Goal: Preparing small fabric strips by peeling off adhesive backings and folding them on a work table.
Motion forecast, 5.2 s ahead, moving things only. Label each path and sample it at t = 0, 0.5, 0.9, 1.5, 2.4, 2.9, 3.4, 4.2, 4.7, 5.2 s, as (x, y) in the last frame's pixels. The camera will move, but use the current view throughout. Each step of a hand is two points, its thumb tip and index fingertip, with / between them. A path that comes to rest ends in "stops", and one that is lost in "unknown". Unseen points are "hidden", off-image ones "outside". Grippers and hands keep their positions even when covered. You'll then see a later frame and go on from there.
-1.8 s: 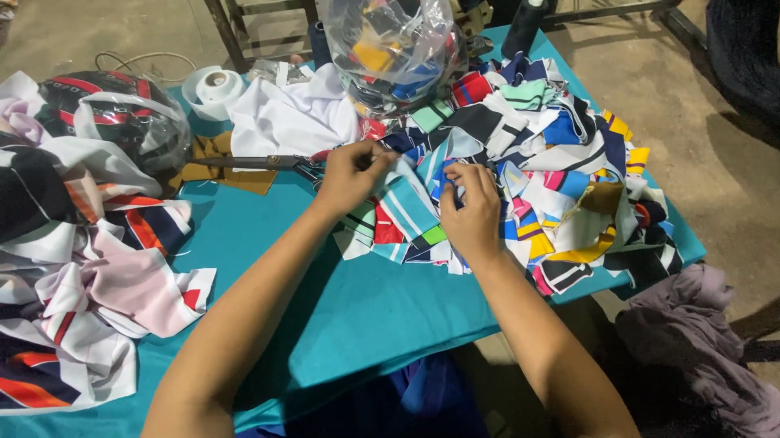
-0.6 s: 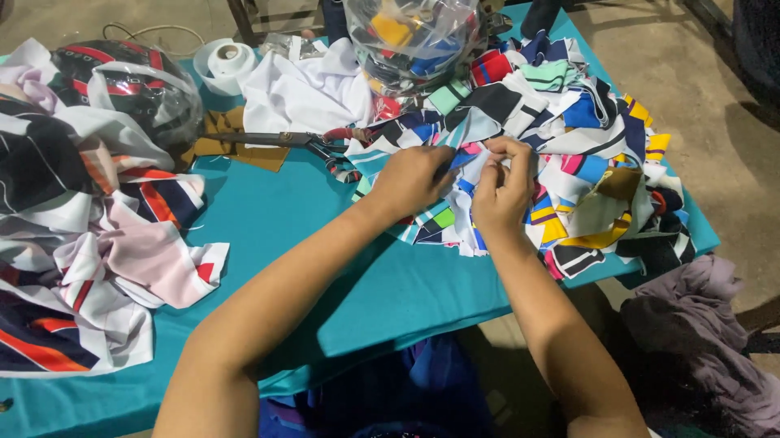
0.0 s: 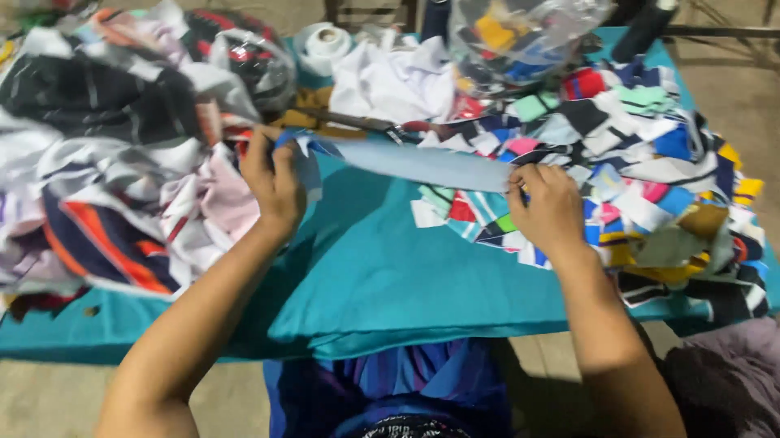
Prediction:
blue fabric strip with white ends and pale back: (390, 161) (370, 180) (394, 189) (315, 157) (351, 164) (384, 165) (375, 211) (286, 191) (377, 209) (384, 204)
left hand: (284, 140)/(290, 151) (360, 185)/(363, 189) (368, 155)/(372, 168) (281, 122)/(289, 127) (359, 196)/(379, 185) (371, 186)/(390, 161) (380, 195)/(386, 186) (183, 113)/(195, 103) (340, 191)/(364, 166) (348, 212)/(368, 147)
right hand: (515, 187)/(516, 184) (388, 188)/(372, 139) (391, 178)/(378, 178) (365, 204)/(361, 172) (331, 150)/(312, 123) (388, 191)/(383, 164) (371, 217)/(366, 217) (359, 245)/(372, 249) (382, 202)/(408, 233) (395, 172)/(404, 206)

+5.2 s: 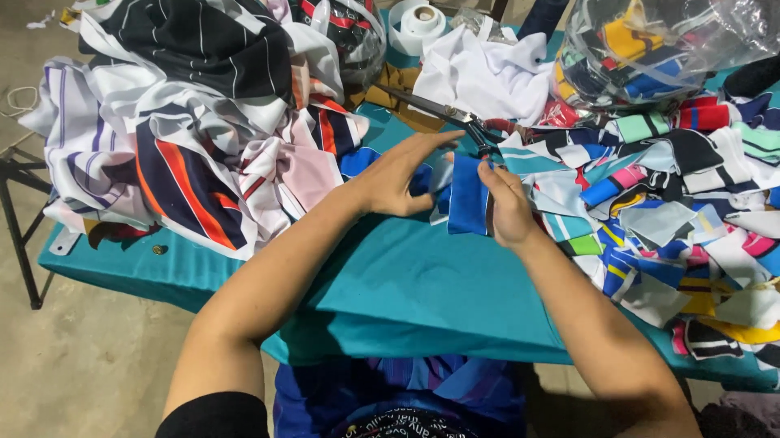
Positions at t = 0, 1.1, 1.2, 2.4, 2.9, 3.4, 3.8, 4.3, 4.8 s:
blue fabric strip with white ends and pale back: (464, 195) (466, 191) (465, 189) (469, 171) (468, 172) (459, 176) (462, 177) (460, 179) (455, 179)
left hand: (427, 196)/(462, 134) (449, 170)/(465, 155) (446, 171)/(462, 155) (447, 184)/(447, 187) (448, 182)/(454, 184) (440, 167)/(444, 174) (441, 171)/(435, 183) (440, 189)/(425, 197) (445, 169)/(446, 182)
right hand: (481, 164)/(483, 200) (462, 184)/(452, 191) (460, 183)/(453, 192) (461, 178)/(456, 177) (462, 175)/(459, 180) (462, 176)/(450, 181) (462, 177)/(450, 178) (470, 171)/(449, 165) (457, 179)/(440, 171)

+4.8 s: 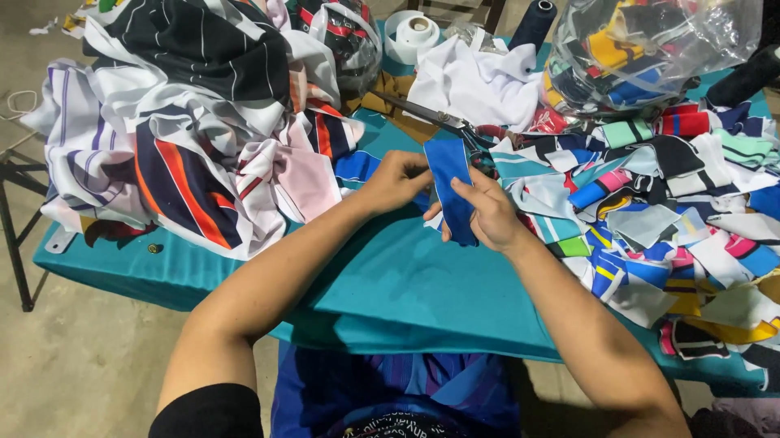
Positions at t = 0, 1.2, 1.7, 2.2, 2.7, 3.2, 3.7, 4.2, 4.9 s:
blue fabric strip with white ends and pale back: (450, 183) (440, 168) (417, 161) (408, 161) (471, 188) (411, 161) (447, 208) (421, 161) (425, 157)
left hand: (440, 173)/(441, 186) (426, 142)/(429, 145) (382, 109)/(389, 116) (381, 111)/(385, 121) (473, 195)/(468, 196) (359, 100)/(364, 113) (460, 191)/(464, 181) (401, 117)/(393, 141) (415, 145)/(407, 148)
right hand: (452, 183)/(436, 175) (435, 192)/(439, 207) (444, 204)/(460, 225) (433, 196)/(434, 209) (445, 197)/(450, 181) (440, 208)/(427, 205) (452, 196)/(453, 208) (446, 191)/(451, 177) (446, 202)/(452, 181)

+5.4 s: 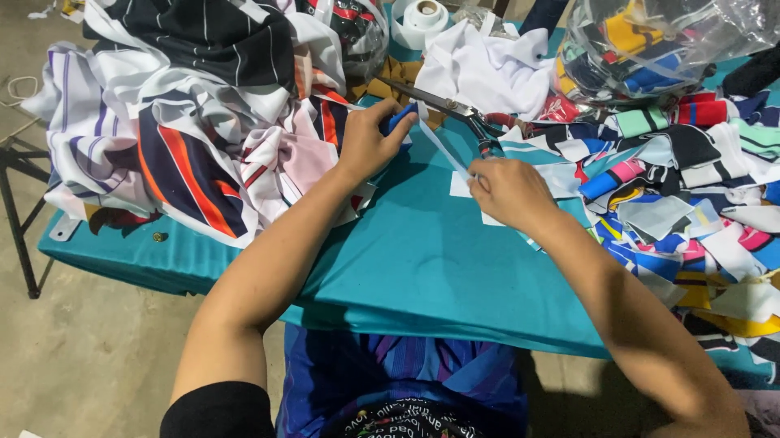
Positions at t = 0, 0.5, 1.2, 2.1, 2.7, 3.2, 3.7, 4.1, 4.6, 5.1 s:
blue fabric strip with white ends and pale back: (427, 134) (442, 146) (437, 143) (444, 155) (442, 173) (439, 166) (434, 163) (441, 160) (430, 166) (433, 164)
left hand: (415, 116)/(408, 121) (422, 136)/(425, 127) (427, 139)/(434, 136) (440, 161)/(442, 164) (430, 180)/(429, 154) (438, 160)/(440, 151) (451, 163)/(443, 160) (461, 175)/(452, 182) (463, 175)/(471, 179) (464, 167)/(464, 184)
right hand: (476, 180)/(470, 176) (493, 155)/(489, 153) (476, 172)/(477, 167) (508, 149)/(497, 135) (533, 140)/(567, 103) (499, 145)/(508, 121) (476, 154)/(483, 134) (485, 146)/(482, 141) (477, 158)/(477, 150) (466, 161)/(464, 157)

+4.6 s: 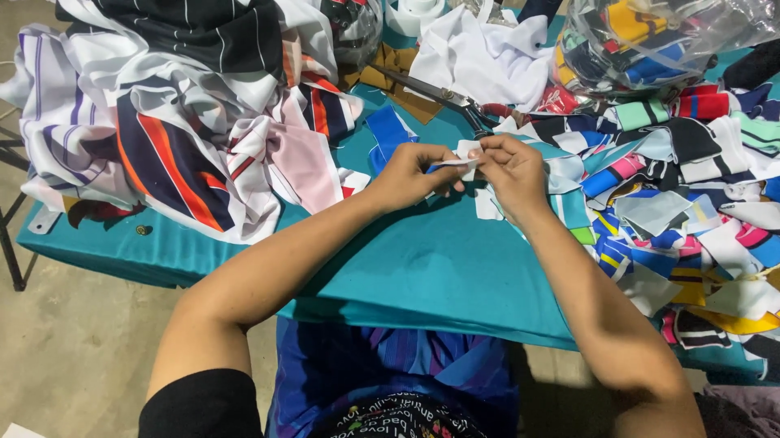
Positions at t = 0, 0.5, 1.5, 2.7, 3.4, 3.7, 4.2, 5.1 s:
blue fabric strip with white ends and pale back: (427, 161) (429, 158) (472, 134) (449, 151) (457, 197) (459, 213) (482, 211) (470, 200)
left hand: (460, 170)/(468, 175) (461, 163)/(461, 180) (455, 149)/(431, 148) (318, 159)/(316, 159) (332, 180)/(312, 162) (333, 205)/(337, 181) (434, 218)/(442, 200) (458, 201)/(473, 178)
right hand: (475, 153)/(474, 144) (464, 155)/(461, 152) (561, 116)/(555, 115) (614, 134)/(613, 130) (617, 209)/(618, 197) (613, 212)/(614, 196) (615, 196)/(607, 181) (583, 187)/(573, 164)

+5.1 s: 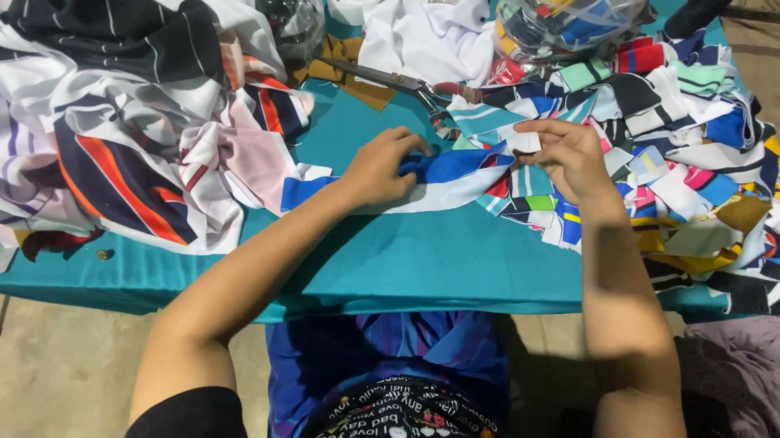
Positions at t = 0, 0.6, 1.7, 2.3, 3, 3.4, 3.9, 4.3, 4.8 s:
blue fabric strip with white ends and pale back: (427, 176) (438, 185) (416, 181) (440, 171) (449, 159) (462, 160) (465, 159) (479, 152) (464, 153)
left hand: (414, 178)/(426, 154) (489, 123)/(491, 115) (539, 153)/(536, 131) (354, 183)/(350, 169) (340, 186)/(337, 184) (329, 195)/(346, 182) (334, 193)/(324, 190) (337, 182)/(341, 180) (333, 180)/(337, 180)
right hand: (531, 150)/(520, 128) (542, 126)/(535, 111) (554, 117)/(545, 124) (557, 113)/(563, 114) (565, 110)/(571, 113) (592, 106)/(595, 112) (600, 105)/(608, 107) (613, 91)/(622, 93) (587, 88)/(598, 80)

